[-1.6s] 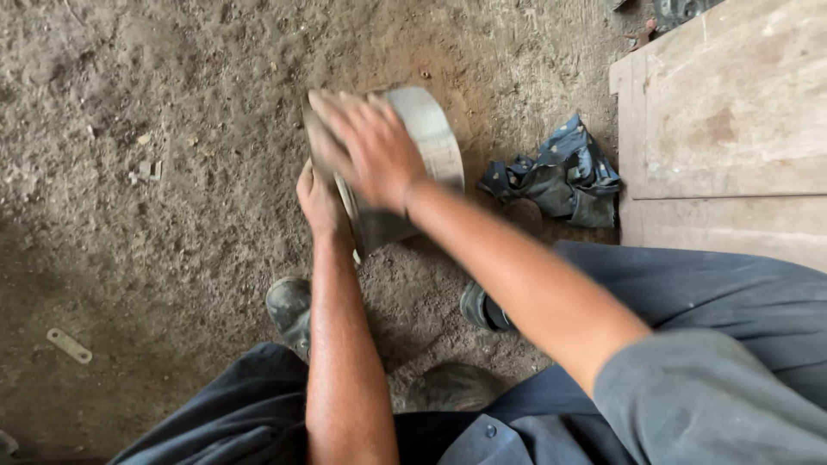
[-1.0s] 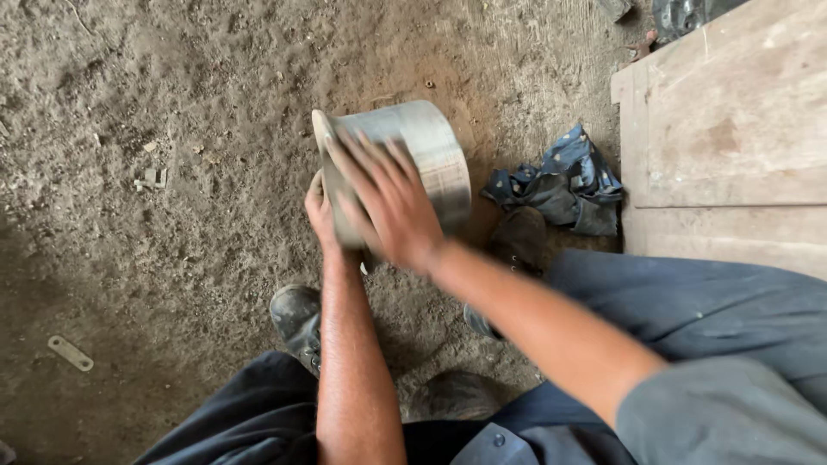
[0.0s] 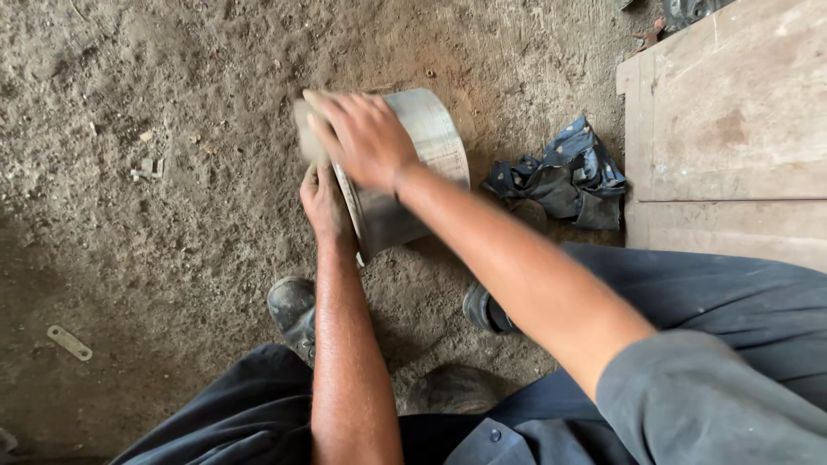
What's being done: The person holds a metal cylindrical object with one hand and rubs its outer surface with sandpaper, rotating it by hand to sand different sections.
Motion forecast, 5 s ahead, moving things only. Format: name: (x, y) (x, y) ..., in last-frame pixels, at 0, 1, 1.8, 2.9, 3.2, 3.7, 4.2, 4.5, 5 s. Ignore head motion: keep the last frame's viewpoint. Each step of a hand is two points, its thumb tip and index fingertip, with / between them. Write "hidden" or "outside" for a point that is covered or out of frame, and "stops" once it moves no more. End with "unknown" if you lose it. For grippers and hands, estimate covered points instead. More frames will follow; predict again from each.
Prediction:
flanged metal cylinder: (397, 171) (391, 166) (400, 195) (399, 153) (394, 150) stops
sheet of sandpaper: (329, 129) (449, 181) (440, 149) (409, 179) (397, 107) (396, 99) (413, 98) (421, 177) (399, 187)
left hand: (321, 158)/(338, 157) (315, 151)/(339, 150) (328, 144)/(358, 156) (337, 83)/(327, 89) (325, 64)/(321, 82) (317, 58)/(314, 75) (326, 56)/(321, 71) (325, 64)/(323, 81) (323, 65)/(321, 78)
right hand: (317, 132)/(316, 97) (451, 177)/(462, 164) (437, 151)/(463, 140) (394, 179)/(387, 154) (386, 79)/(385, 67) (380, 81)/(388, 48) (399, 85)/(409, 50) (385, 200)/(404, 149) (371, 213)/(378, 163)

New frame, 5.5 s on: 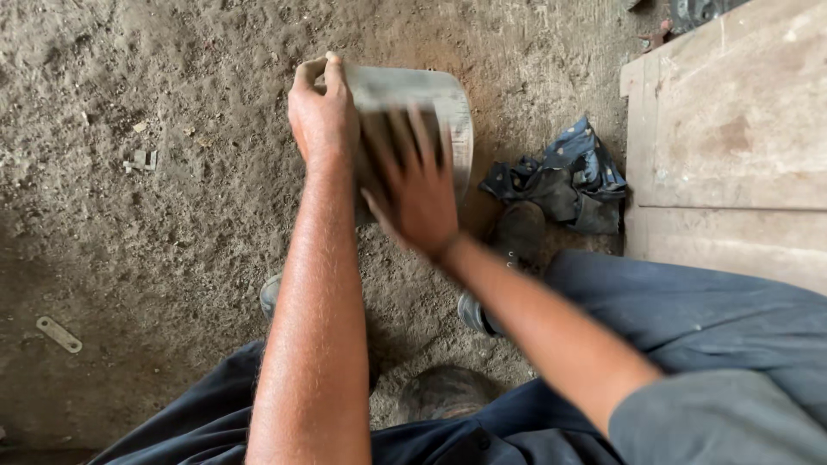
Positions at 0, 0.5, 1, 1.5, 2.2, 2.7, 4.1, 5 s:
flanged metal cylinder: (404, 145) (399, 148) (399, 142) (399, 138) (397, 141) (398, 142) (395, 108) (402, 153)
sheet of sandpaper: (401, 149) (414, 146) (434, 111) (432, 94) (446, 194) (447, 150) (447, 156) (436, 158)
left hand: (335, 59)/(332, 66) (328, 61)/(324, 70) (328, 55)/(321, 82) (326, 54)/(323, 86) (323, 55)/(319, 79) (322, 60)/(316, 79) (301, 134)/(340, 141) (324, 75)/(333, 112)
right hand: (367, 188)/(373, 133) (379, 172)/(390, 120) (421, 107)/(429, 71) (431, 90)/(436, 64) (455, 192)/(470, 166) (448, 150)/(459, 123) (453, 140)/(479, 132) (432, 177)/(432, 150)

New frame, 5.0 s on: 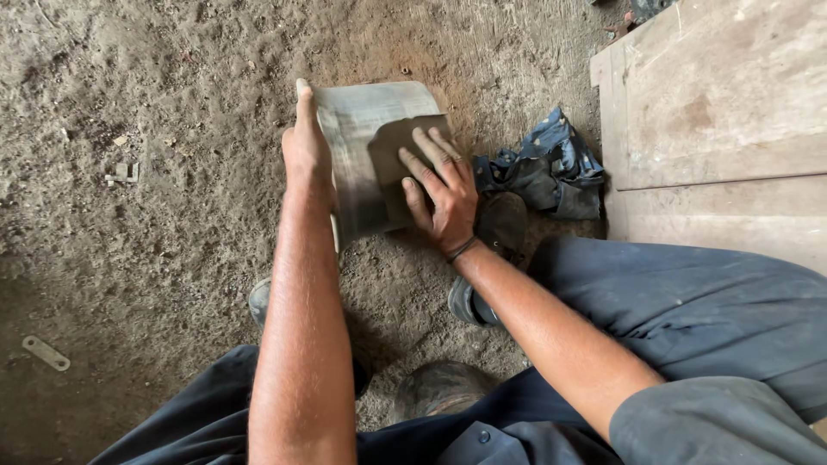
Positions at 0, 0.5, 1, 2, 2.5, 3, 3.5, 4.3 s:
sheet of sandpaper: (411, 161) (380, 126) (369, 119) (344, 110) (335, 114) (341, 113) (349, 121) (379, 205)
left hand: (297, 88)/(310, 123) (300, 102)/(323, 153) (297, 104)/(333, 138) (287, 122)/(317, 130) (298, 127)/(323, 140) stops
right hand: (408, 180)/(407, 154) (358, 95)/(369, 95) (346, 98)/(354, 89) (323, 103)/(325, 78) (316, 109)/(321, 87) (316, 101)/(319, 90) (320, 100)/(325, 84) (356, 212)/(353, 191)

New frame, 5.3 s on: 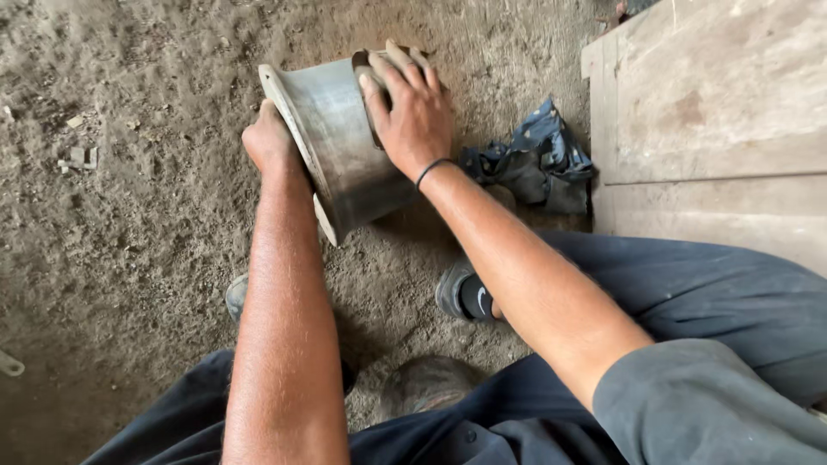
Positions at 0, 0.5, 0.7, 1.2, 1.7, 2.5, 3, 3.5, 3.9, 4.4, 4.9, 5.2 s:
flanged metal cylinder: (358, 142) (358, 129) (356, 132) (353, 104) (342, 101) (344, 102) (343, 94) (344, 95) (347, 95) (353, 98) (334, 94) (345, 95)
sheet of sandpaper: (384, 90) (403, 80) (399, 82) (366, 40) (367, 42) (407, 117) (409, 108) (405, 59) (401, 31) (411, 65) (413, 123) (420, 140)
left hand: (270, 101)/(293, 113) (268, 96)/(295, 107) (264, 95)/(296, 104) (262, 36)/(253, 43) (259, 35)/(239, 29) (265, 47)/(255, 43) (264, 41)/(251, 38) (262, 38)/(246, 30) (269, 48)/(244, 34) (275, 61)/(249, 43) (244, 33)/(235, 35) (247, 94)/(279, 98)
right hand: (361, 84)/(371, 57) (399, 70)/(409, 38) (391, 67)/(401, 38) (355, 27)/(351, 7) (362, 29)/outside (393, 126)/(406, 81) (410, 69)/(431, 47) (410, 30)/(411, 41) (391, 1)/(394, 23) (406, 40)/(413, 63) (414, 105)/(420, 89) (422, 123)/(425, 109)

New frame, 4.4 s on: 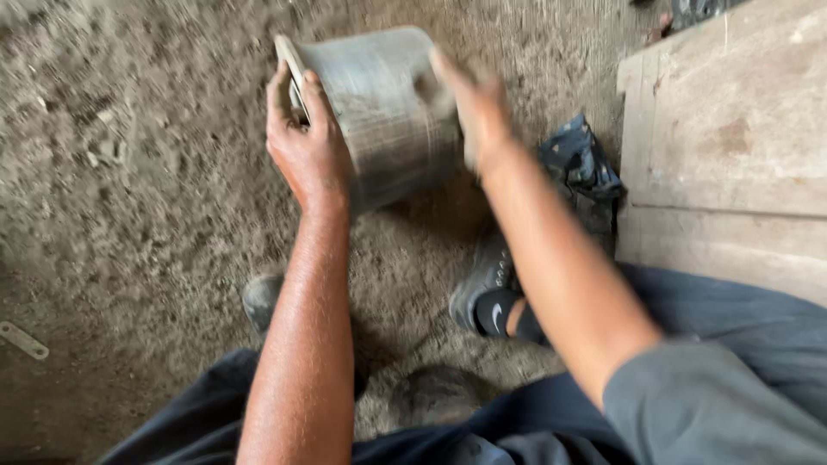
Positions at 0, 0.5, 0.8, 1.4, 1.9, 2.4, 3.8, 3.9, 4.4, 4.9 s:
flanged metal cylinder: (381, 119) (362, 113) (372, 113) (385, 170) (379, 144) stops
sheet of sandpaper: (439, 88) (437, 144) (443, 161) (431, 121) (443, 172) (438, 113) (435, 122) (429, 93) (428, 93) (424, 134)
left hand: (309, 80)/(284, 61) (280, 52)/(269, 52) (277, 110)/(306, 112) (302, 123)/(316, 150) (315, 47)/(308, 82) (312, 61)/(311, 99) (314, 74)/(312, 111) (319, 82)/(313, 121) (324, 82)/(324, 120) (321, 79)/(321, 121)
right hand: (437, 64)/(441, 85) (440, 127)/(445, 111) (446, 145)/(449, 131) (427, 101)/(438, 126) (443, 155)/(448, 150) (438, 100)/(439, 114) (438, 107)/(444, 118) (428, 62)/(422, 79) (419, 65)/(424, 79) (420, 112)/(428, 104)

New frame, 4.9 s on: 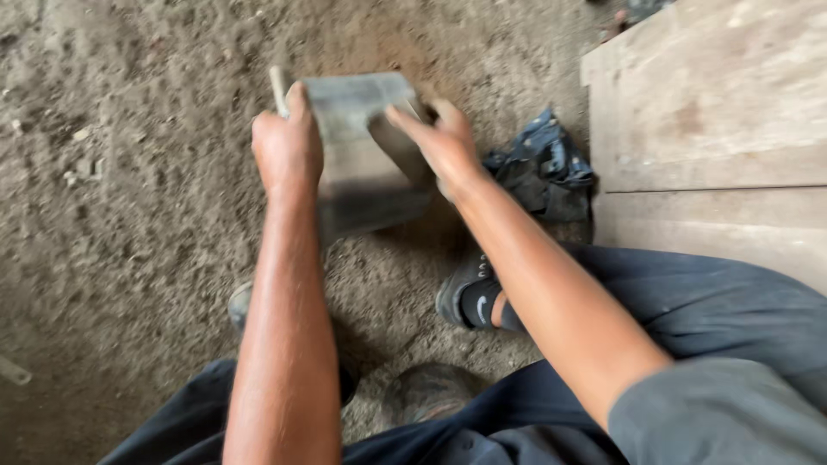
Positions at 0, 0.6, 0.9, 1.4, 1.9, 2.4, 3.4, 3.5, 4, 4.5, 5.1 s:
sheet of sandpaper: (403, 139) (394, 116) (406, 154) (406, 126) (403, 99) (404, 87) (421, 111) (412, 87) (480, 99) (419, 112) (374, 125)
right hand: (397, 119)/(405, 111) (380, 97)/(394, 112) (393, 151)/(421, 129) (397, 133)/(422, 102) (402, 93)/(411, 106) (402, 72)/(416, 93) (423, 102)/(421, 120) (407, 64)/(409, 84) (516, 74)/(479, 67) (414, 141)/(398, 109) (344, 139)/(338, 91)

